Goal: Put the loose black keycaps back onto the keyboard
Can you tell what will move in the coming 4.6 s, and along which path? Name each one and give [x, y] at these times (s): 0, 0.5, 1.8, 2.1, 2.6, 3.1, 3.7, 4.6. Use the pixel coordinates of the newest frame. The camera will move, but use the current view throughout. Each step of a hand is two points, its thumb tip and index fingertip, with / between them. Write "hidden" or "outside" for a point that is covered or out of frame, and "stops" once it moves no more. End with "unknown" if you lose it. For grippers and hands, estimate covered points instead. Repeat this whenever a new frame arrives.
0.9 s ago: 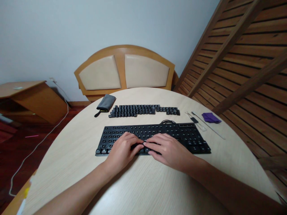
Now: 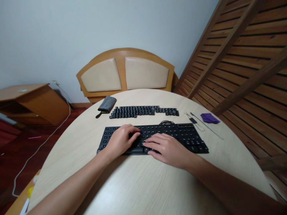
small black keycap: [135, 116] [135, 115] [137, 142] [137, 142] stops
left hand: [138, 133]/[139, 133] [134, 118]/[135, 114] [135, 143]/[138, 141] [136, 144]/[138, 142] [137, 146]/[140, 142] [137, 146]/[139, 145] [137, 146]/[140, 145] [137, 149]/[141, 145]

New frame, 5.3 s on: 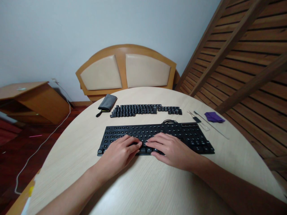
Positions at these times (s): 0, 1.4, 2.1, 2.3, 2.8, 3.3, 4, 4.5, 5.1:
small black keycap: [134, 115] [134, 115] [134, 115] [134, 115] [134, 115] [134, 115] [136, 117] [135, 140] [135, 143]
left hand: [139, 149]/[143, 146] [138, 148]/[142, 147] [138, 154]/[143, 145] [138, 154]/[142, 145] [141, 156]/[142, 146] [134, 122]/[135, 120] [135, 118]/[136, 116] [133, 141]/[137, 139] [133, 144]/[137, 141]
right hand: [153, 153]/[146, 145] [153, 153]/[146, 146] [155, 155]/[154, 127] stops

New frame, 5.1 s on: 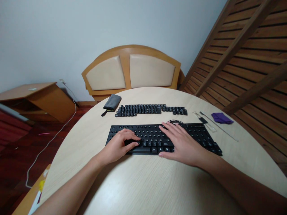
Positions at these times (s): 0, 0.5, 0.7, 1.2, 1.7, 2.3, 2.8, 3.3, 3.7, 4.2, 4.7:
wide black keycap: [118, 115] [118, 115] [118, 115] [118, 115] [118, 115] [118, 115] [118, 115] [118, 115] [118, 115] [117, 115] [112, 120]
left hand: [138, 143]/[142, 141] [139, 145]/[143, 143] [140, 145]/[143, 144] [140, 144]/[144, 145] [141, 145]/[143, 145] [140, 144]/[142, 146] [141, 145]/[143, 147] [140, 145]/[141, 146] [123, 125]/[125, 126] [112, 118]/[116, 113] [111, 121]/[112, 116]

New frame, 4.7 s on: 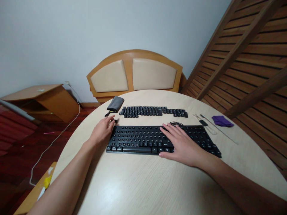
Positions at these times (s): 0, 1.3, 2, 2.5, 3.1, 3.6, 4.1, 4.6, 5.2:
wide black keycap: [115, 121] [112, 140] [113, 141] [114, 143] [114, 143] stops
left hand: [115, 121]/[115, 117] [111, 144]/[111, 142] [113, 142]/[114, 144] [114, 143]/[116, 143] [114, 143]/[115, 147] stops

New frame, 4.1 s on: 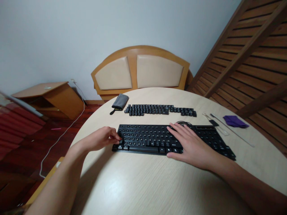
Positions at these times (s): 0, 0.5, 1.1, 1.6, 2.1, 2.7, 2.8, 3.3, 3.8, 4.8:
small black keycap: [130, 114] [130, 114] [130, 114] [130, 114] [130, 114] [127, 114] [126, 115] [124, 137] [124, 142] [126, 142]
left hand: [119, 141]/[121, 144] [120, 142]/[121, 144] [119, 143]/[121, 145] [125, 124]/[124, 129] [127, 116]/[128, 113] [127, 116]/[127, 115] [126, 117]/[126, 116] [123, 137]/[127, 135] [123, 143]/[126, 141] [126, 144]/[129, 145]

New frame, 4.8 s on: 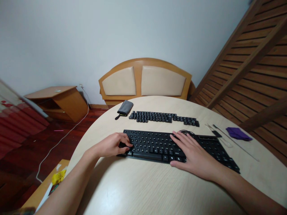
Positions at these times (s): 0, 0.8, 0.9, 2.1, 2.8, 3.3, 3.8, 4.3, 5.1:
small black keycap: [138, 121] [138, 121] [138, 121] [138, 121] [138, 121] [138, 121] [138, 121] [133, 128] [136, 139]
left hand: [130, 149]/[133, 151] [131, 148]/[129, 150] [131, 148]/[130, 150] [130, 149]/[131, 150] [131, 143]/[130, 146] [135, 125]/[136, 122] [136, 124]/[138, 121] [133, 127]/[133, 126] [138, 142]/[135, 134]
right hand: [171, 162]/[170, 136] [171, 162]/[170, 136] [171, 162]/[170, 136] [170, 162]/[170, 136] [171, 162]/[170, 136] [170, 163]/[170, 136] [170, 163]/[170, 136] [171, 163]/[170, 136] [138, 142]/[135, 141]

